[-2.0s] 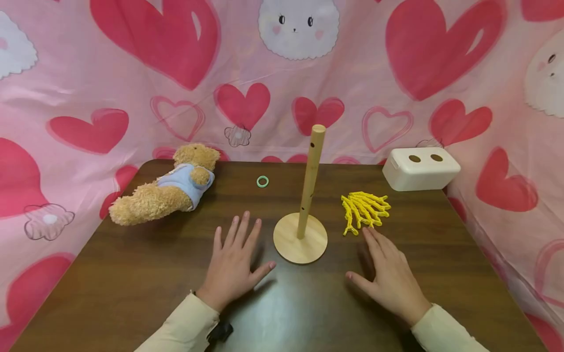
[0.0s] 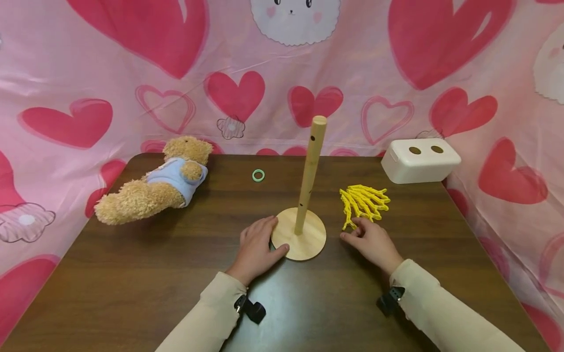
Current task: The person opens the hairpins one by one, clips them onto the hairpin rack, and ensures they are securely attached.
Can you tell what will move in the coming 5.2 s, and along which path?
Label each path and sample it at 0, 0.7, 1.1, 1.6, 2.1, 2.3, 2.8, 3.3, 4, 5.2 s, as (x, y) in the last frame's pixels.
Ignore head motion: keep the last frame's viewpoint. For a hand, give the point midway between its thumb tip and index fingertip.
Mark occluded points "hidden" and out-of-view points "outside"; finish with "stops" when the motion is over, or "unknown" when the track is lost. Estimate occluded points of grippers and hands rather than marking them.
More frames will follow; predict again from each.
yellow hair clip: (347, 210) (337, 217) (337, 217) (338, 217) (336, 220) (332, 222) (330, 223) (326, 225) (324, 227) (313, 223)
right hand: (347, 229) (347, 230) (349, 233) (348, 233) (349, 234) (348, 236) (348, 237) (344, 239) (342, 241) (331, 234)

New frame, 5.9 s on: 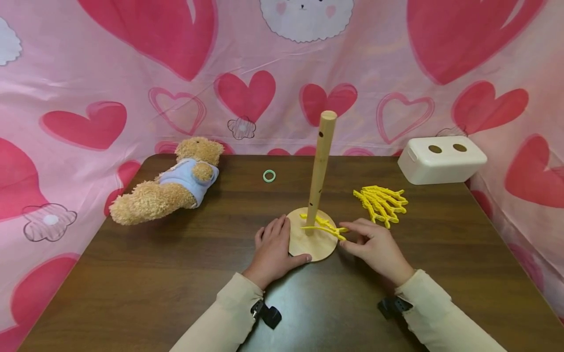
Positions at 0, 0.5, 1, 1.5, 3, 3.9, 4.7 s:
yellow hair clip: (369, 206) (369, 206) (369, 206) (369, 206) (369, 206) (367, 204) (353, 209)
right hand: (342, 236) (335, 236) (331, 238) (331, 236) (360, 219) (369, 216) (362, 218)

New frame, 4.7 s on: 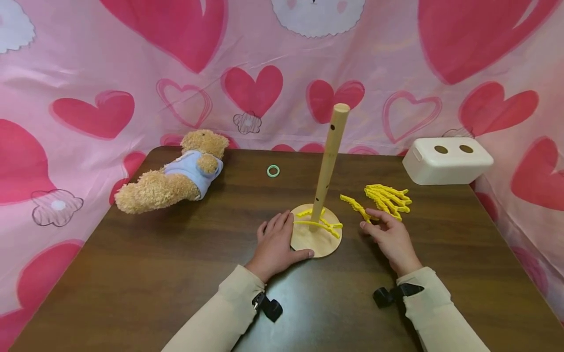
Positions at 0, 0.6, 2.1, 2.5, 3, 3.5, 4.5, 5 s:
yellow hair clip: (356, 206) (352, 213) (352, 212) (354, 212) (358, 210) (351, 218) stops
right hand: (365, 216) (367, 220) (366, 228) (369, 228) (374, 226) (367, 234) stops

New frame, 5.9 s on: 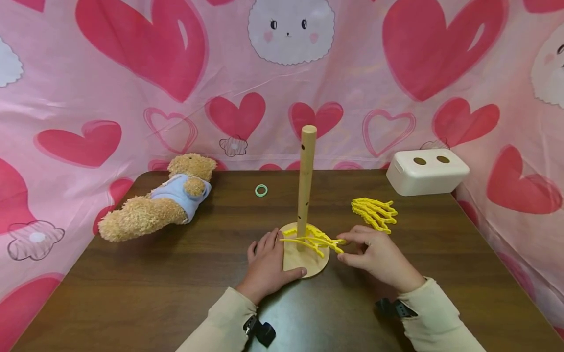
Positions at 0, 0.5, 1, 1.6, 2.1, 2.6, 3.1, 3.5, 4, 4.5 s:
yellow hair clip: (321, 238) (311, 236) stops
right hand: (337, 253) (326, 256) (320, 252) (323, 248) (323, 250) (327, 246) (346, 237) (364, 231) (383, 232) (386, 237)

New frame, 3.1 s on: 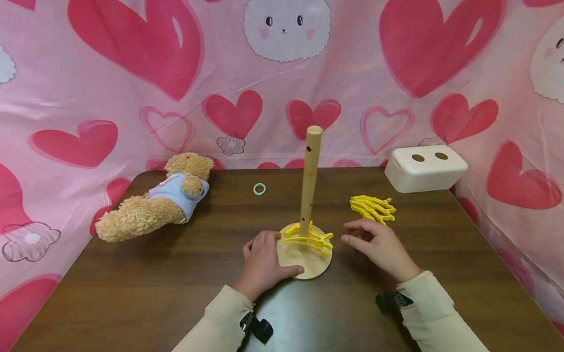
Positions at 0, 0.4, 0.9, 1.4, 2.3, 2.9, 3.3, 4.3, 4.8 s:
yellow hair clip: (368, 213) (368, 213) (368, 213) (369, 216) (360, 211) (358, 212) (353, 214) (335, 226) (324, 230)
right hand: (344, 235) (362, 229) (382, 229) (384, 234) (382, 216) (379, 219) (376, 221) (357, 232) (346, 237)

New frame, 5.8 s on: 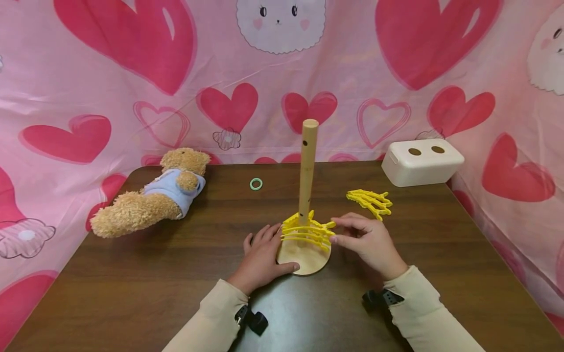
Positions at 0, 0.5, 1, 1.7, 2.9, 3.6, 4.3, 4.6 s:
right hand: (330, 230) (328, 231) (327, 229) (330, 232) (359, 213) (378, 212) (380, 214) (375, 218)

